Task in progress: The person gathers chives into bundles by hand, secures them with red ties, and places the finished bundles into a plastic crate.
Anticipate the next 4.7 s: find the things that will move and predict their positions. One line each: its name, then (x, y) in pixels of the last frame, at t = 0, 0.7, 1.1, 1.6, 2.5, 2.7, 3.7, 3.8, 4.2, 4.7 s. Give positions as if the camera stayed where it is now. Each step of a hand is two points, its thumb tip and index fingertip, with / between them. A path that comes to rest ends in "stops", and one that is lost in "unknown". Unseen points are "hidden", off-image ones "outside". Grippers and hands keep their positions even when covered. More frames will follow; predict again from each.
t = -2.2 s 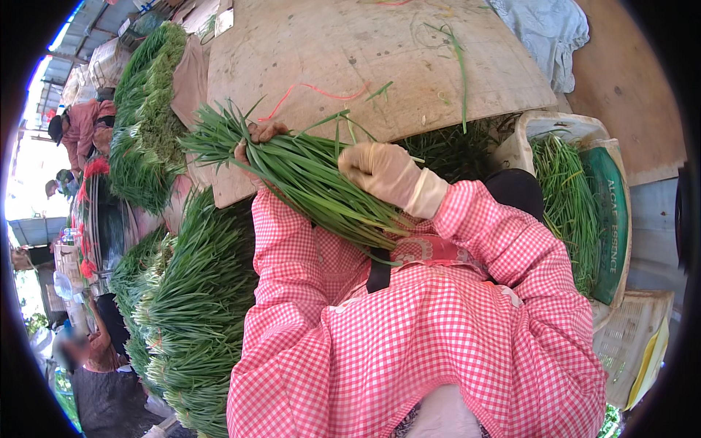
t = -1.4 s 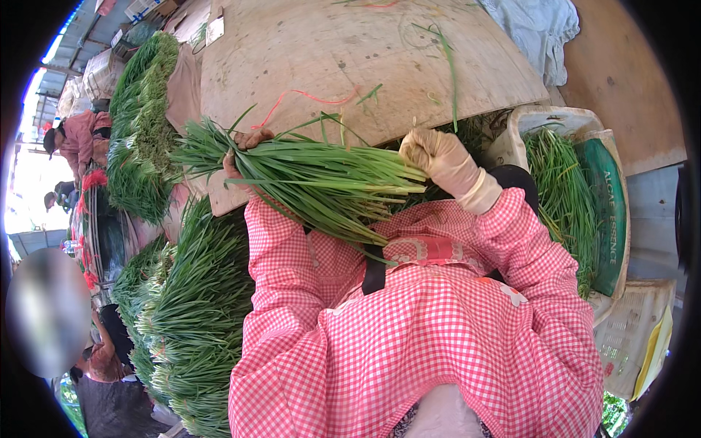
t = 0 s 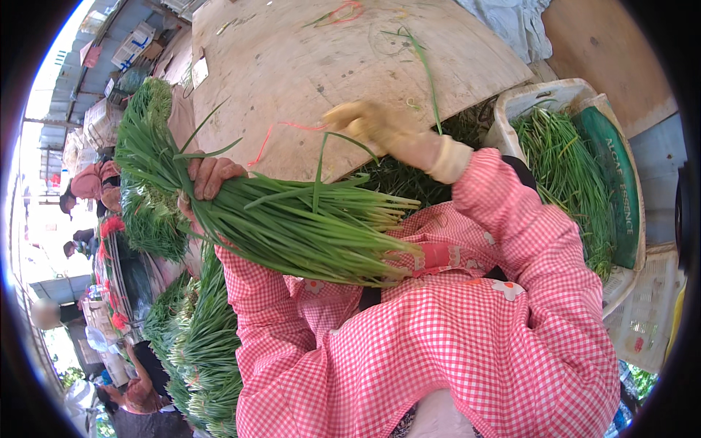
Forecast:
bunch of green chives: (283, 217) (295, 200) (299, 177) (303, 181) (320, 189) (312, 189) (313, 190) (315, 189) (316, 185) (317, 179)
left hand: (185, 199)/(189, 179) (198, 194)/(206, 188) (218, 198)/(226, 188) (223, 200)/(233, 184) (235, 192)/(249, 170) (232, 199)/(245, 180) (226, 206)/(232, 188) (228, 204)/(234, 185) (231, 206)/(246, 182) (232, 196)/(243, 173)
right hand: (354, 130)/(334, 119) (415, 172)/(412, 180) (520, 97)/(512, 103) (373, 235)/(369, 217) (372, 83)/(367, 82) (408, 86)/(404, 89) (356, 203)/(362, 211) (356, 194)/(357, 205) (475, 122)/(467, 131) (397, 205)/(393, 182)

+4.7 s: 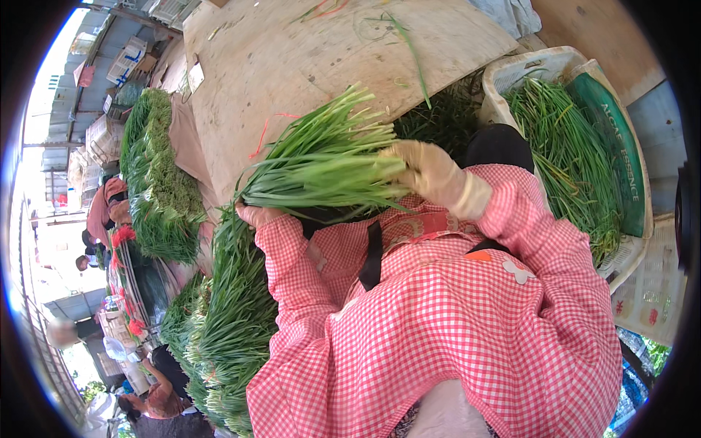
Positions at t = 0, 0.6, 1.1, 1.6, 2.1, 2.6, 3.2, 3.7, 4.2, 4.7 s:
left hand: (235, 191)/(244, 169) (248, 200)/(255, 182) (244, 195)/(252, 180) (246, 194)/(254, 178) (249, 193)/(257, 176) (244, 195)/(254, 179) (244, 192)/(252, 177) (246, 194)/(253, 177) (243, 192)/(247, 179) (240, 197)/(248, 179)
right hand: (387, 176)/(382, 157) (461, 90)/(450, 106) (396, 184)/(385, 166) (394, 182)/(383, 166) (387, 175)/(379, 164) (454, 122)/(461, 123) (425, 140)/(423, 146) (370, 171)/(367, 146) (424, 141)/(425, 150) (363, 182)/(368, 169)

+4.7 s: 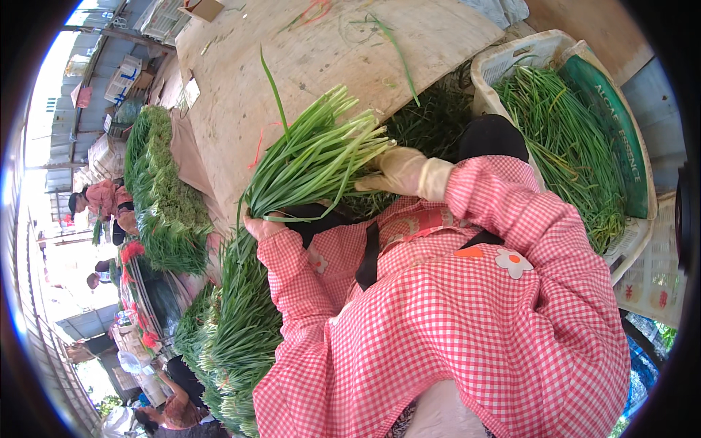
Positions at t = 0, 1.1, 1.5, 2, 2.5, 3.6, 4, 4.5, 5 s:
bunch of green chives: (307, 164) (336, 158) (331, 160) (307, 158) (303, 168) (314, 174) (310, 176) (311, 179) (298, 174)
left hand: (243, 204)/(250, 186) (260, 180)/(270, 162) (255, 184)/(263, 168) (241, 196)/(248, 178) (240, 198)/(245, 175) (249, 196)/(257, 180) (246, 197)/(254, 184) (244, 198)/(250, 184) (226, 215)/(232, 193)
right hand: (359, 183)/(365, 170) (433, 163)/(428, 186) (525, 186)/(516, 210) (439, 154)/(427, 131) (382, 233)/(368, 224) (360, 192)/(363, 190) (337, 185)/(334, 176) (363, 159)/(366, 168) (479, 77)/(479, 90)

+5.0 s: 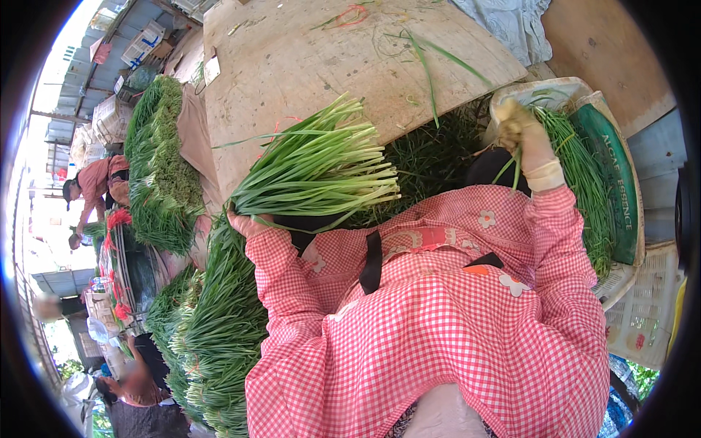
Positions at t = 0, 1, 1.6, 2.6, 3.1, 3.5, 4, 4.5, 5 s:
bunch of green chives: (305, 173) (297, 163) (287, 187) (277, 209) (284, 211) (277, 214) (251, 214) (247, 214) (251, 220)
left hand: (227, 201)/(236, 181) (216, 195)/(229, 172) (197, 189)/(202, 184) (187, 211)/(188, 200) (201, 207)/(203, 194) (201, 207)/(203, 198) (170, 222)/(171, 210) stops
right hand: (498, 110)/(496, 122) (474, 127)/(471, 138) (385, 215)/(378, 214) (428, 199)/(423, 190) (364, 164)/(349, 148) (420, 182)/(420, 180) (463, 185)/(461, 182) (361, 220)/(352, 178) (419, 170)/(420, 152)

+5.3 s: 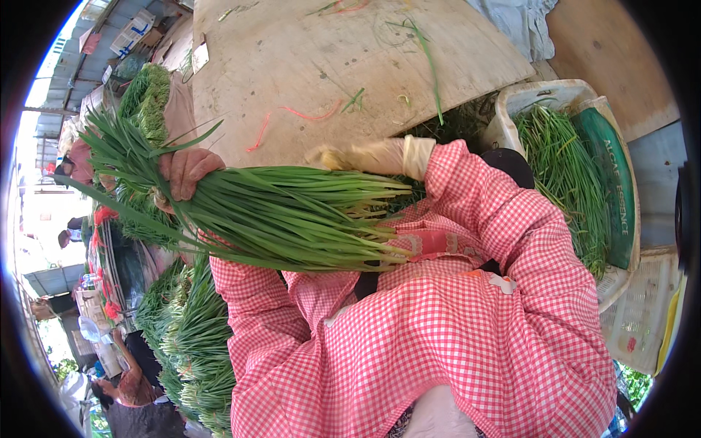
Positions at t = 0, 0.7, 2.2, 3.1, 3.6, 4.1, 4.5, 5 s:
bunch of green chives: (263, 212) (262, 204) (289, 196) (309, 125) (408, 79) (513, 107) (507, 116) (458, 96)
left hand: (163, 204)/(163, 183) (167, 197)/(174, 193) (199, 196)/(207, 194) (291, 77)/(303, 83) outside (388, 181)/(378, 172) (385, 121)/(372, 104) (414, 140)/(443, 133)
right hand: (330, 155)/(314, 170) (407, 198)/(409, 195) (405, 139)/(406, 160) (348, 193)/(339, 100) (414, 140)/(392, 118) (546, 91)/(502, 68) (532, 109)/(505, 99) (456, 71)/(446, 81)

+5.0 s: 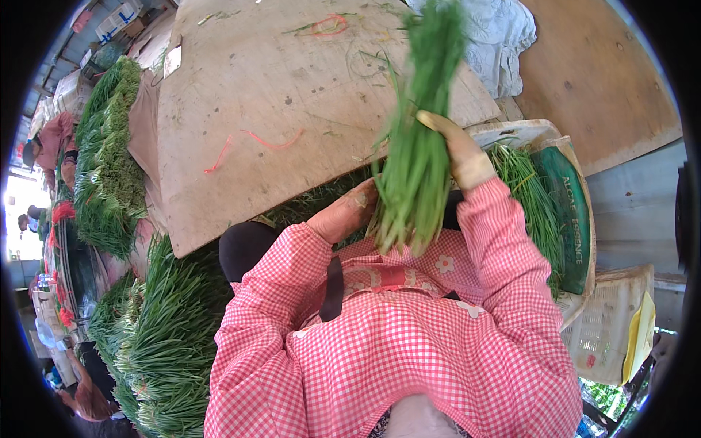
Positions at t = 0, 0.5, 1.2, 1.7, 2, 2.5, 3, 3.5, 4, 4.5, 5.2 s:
bunch of green chives: (422, 137) (345, 138) (354, 140) (351, 144) (335, 148) (330, 150) (331, 151) (335, 151) (334, 151) (329, 156) (324, 120)
smaller bunch of green chives: hidden hidden hidden hidden (380, 150) (381, 145) (390, 98) stops
left hand: (373, 182)/(401, 172) (352, 186)/(376, 182) (363, 200)/(366, 192) (336, 189)/(354, 188) (362, 196)/(363, 189) (345, 195)/(352, 196) (348, 198)/(359, 195) (354, 208)/(369, 200) (347, 196)/(366, 194) (334, 227)/(357, 207) (343, 214)/(330, 191)
right hand: (423, 112)/(412, 120) (390, 126)/(400, 114) (380, 203)/(377, 182) (384, 197)/(380, 189) (373, 210)/(371, 197) (389, 198)/(376, 193) (404, 157)/(425, 146) (371, 194)/(371, 199) (401, 193)/(396, 184) (381, 136)/(384, 125) (363, 234)/(355, 222)

